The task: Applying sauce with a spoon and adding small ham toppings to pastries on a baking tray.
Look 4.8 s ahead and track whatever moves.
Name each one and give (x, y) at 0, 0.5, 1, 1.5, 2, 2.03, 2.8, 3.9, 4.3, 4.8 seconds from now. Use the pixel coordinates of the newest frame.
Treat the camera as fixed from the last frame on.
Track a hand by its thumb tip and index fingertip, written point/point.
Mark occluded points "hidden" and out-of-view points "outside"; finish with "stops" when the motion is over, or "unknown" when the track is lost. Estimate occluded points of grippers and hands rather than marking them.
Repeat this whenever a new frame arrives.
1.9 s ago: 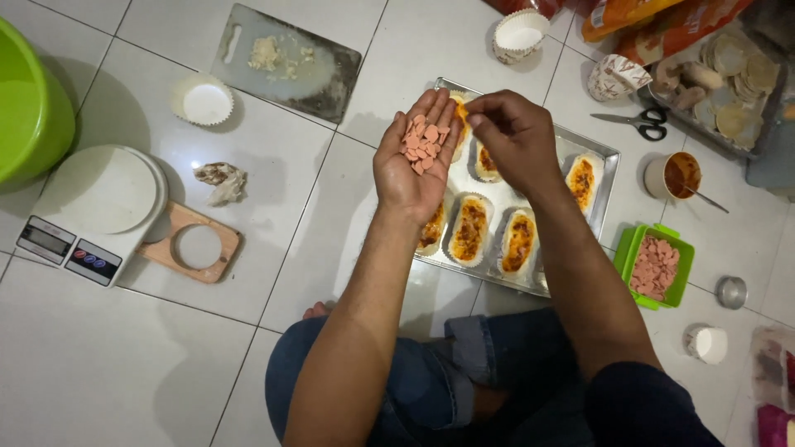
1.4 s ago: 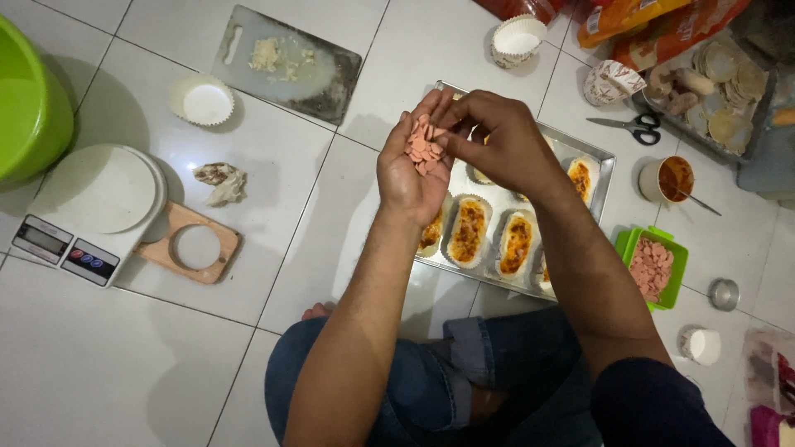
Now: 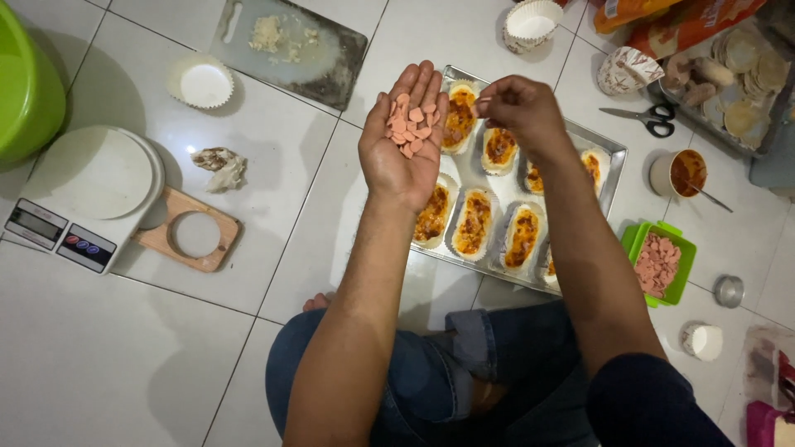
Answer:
left hand: (381, 98)/(415, 67) (386, 97)/(420, 65) (388, 97)/(422, 66) (386, 98)/(420, 66) (390, 96)/(425, 63) (390, 96)/(426, 63) (401, 100)/(434, 78) (393, 98)/(429, 66) stops
right hand: (482, 107)/(483, 99) (462, 117)/(461, 112) (458, 117)/(459, 112) (476, 96)/(474, 91) (466, 97)/(462, 91) (465, 96)/(461, 91) (429, 129)/(414, 106) (474, 88)/(472, 83) (476, 67)/(473, 64) (432, 132)/(427, 114)

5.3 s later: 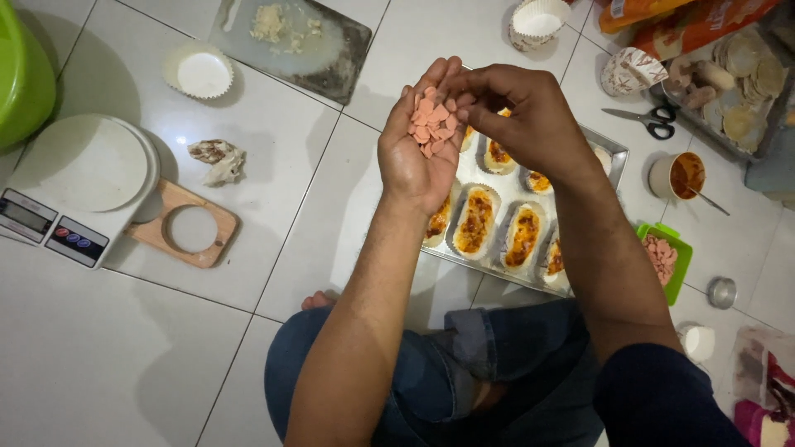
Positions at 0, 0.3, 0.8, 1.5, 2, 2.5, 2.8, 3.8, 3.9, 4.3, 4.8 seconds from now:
right hand: (461, 117)/(450, 90) (466, 130)/(466, 111) (461, 122)/(466, 108) (486, 94)/(484, 90) (486, 95)/(482, 89) (490, 98)/(488, 94) (481, 111)/(476, 107) (450, 150)/(455, 131) (453, 147)/(457, 133) (486, 104)/(486, 104) (478, 115)/(483, 116)

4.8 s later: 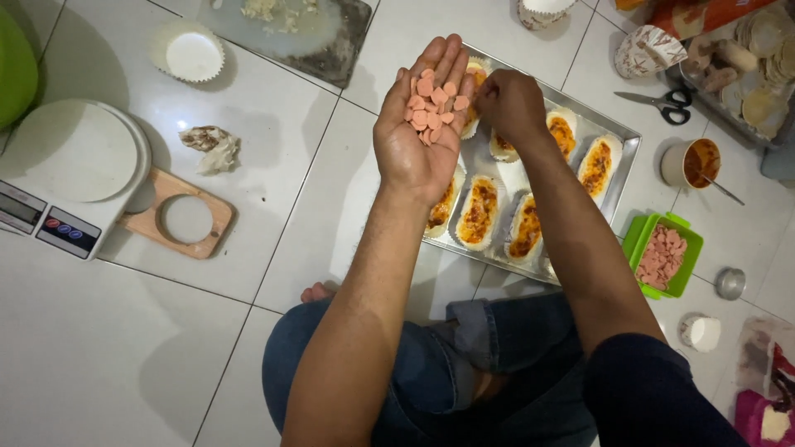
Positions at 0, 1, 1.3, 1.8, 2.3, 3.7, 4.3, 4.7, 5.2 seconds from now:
handful of pink ham slices: (434, 106) (433, 110) (431, 103) (429, 104) (430, 105) (471, 215) (422, 188) (375, 162) (388, 159)
left hand: (403, 76)/(440, 40) (413, 78)/(454, 46) (402, 73)/(443, 38) (398, 74)/(437, 39) (400, 75)/(437, 42) (459, 179)/(497, 159) (401, 145)/(435, 132) (342, 123)/(379, 99) (358, 128)/(394, 98)
right hand: (483, 99)/(487, 100) (444, 146)/(446, 129) (497, 83)/(499, 77) (491, 79)/(489, 80) (486, 78)/(487, 80) (549, 251)/(550, 233) (472, 167)/(468, 150) (424, 171)/(420, 159) (413, 181)/(405, 173)

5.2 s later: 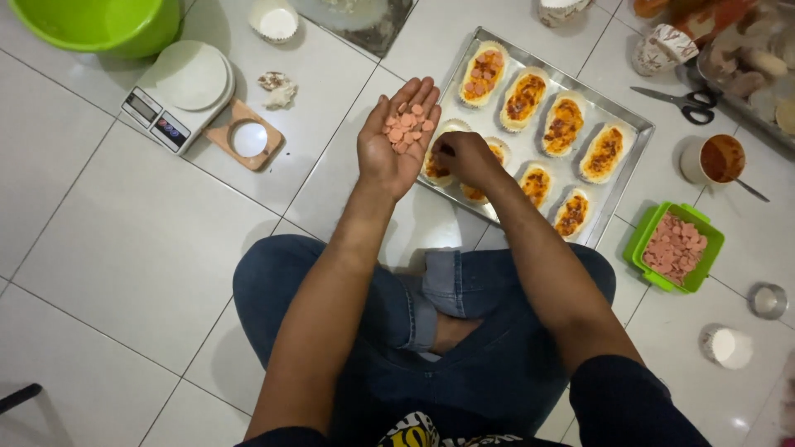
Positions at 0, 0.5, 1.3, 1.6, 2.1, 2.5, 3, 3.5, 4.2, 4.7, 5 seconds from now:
handful of pink ham slices: (407, 128) (414, 126) (413, 125) (415, 124) (425, 138) (431, 138) (420, 134) (426, 138) (420, 148) stops
left hand: (382, 100)/(417, 82) (389, 96)/(423, 77) (389, 97)/(423, 77) (390, 96)/(424, 78) (410, 102)/(446, 92) (412, 102)/(444, 93) (401, 104)/(430, 91) (406, 106)/(438, 94) (408, 111)/(439, 104) (413, 107)/(444, 100) (413, 107)/(444, 99)
right hand: (442, 162)/(438, 156) (440, 161)/(442, 160) (450, 151)/(452, 152) (454, 139)/(451, 138) (443, 128)/(441, 110) (459, 114)/(458, 102) (461, 140)/(456, 122) (460, 134)/(459, 118) (439, 146)/(437, 136) (442, 147)/(440, 135) (446, 145)/(442, 131)

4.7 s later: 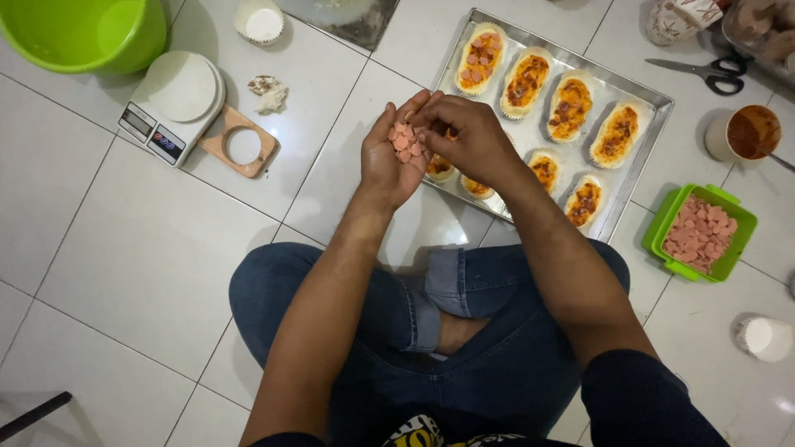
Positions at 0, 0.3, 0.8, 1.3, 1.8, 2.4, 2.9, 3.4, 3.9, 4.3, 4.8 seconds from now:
handful of pink ham slices: (406, 140) (408, 141) (402, 135) (404, 132) (399, 131) (400, 131) (404, 137) (405, 137) (389, 129) stops
left hand: (388, 101)/(422, 88) (388, 100)/(423, 87) (378, 105)/(414, 86) (378, 102)/(414, 83) (372, 101)/(409, 81) (372, 101)/(409, 81) (383, 103)/(418, 85) (387, 104)/(421, 87) (367, 97)/(401, 77) stops
right hand: (421, 140)/(418, 128) (425, 137)/(418, 124) (463, 121)/(459, 107) (464, 124)/(457, 111) (467, 137)/(461, 125) (462, 98)/(461, 94) (429, 141)/(428, 132) (430, 138)/(432, 130) (451, 142)/(448, 137) (452, 143)/(447, 135) (468, 143)/(460, 125)

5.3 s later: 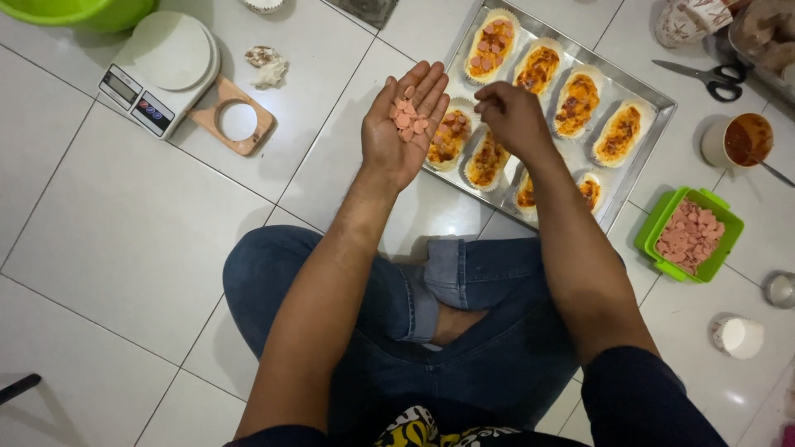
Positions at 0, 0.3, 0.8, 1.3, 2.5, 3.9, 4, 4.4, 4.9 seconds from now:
handful of pink ham slices: (407, 117) (415, 122) (416, 123) (406, 116) (425, 128) (398, 112) stops
left hand: (390, 82)/(426, 65) (398, 85)/(435, 71) (400, 87)/(437, 73) (387, 83)/(424, 64) (411, 90)/(452, 82) (373, 76)/(413, 54) stops
right hand: (482, 111)/(478, 101) (455, 123)/(448, 112) (439, 132)/(436, 123) (474, 143)/(469, 139) (441, 138)/(438, 116) (454, 152)/(459, 147) (453, 152)/(458, 147) (453, 136)/(452, 135) (465, 95)/(462, 91)

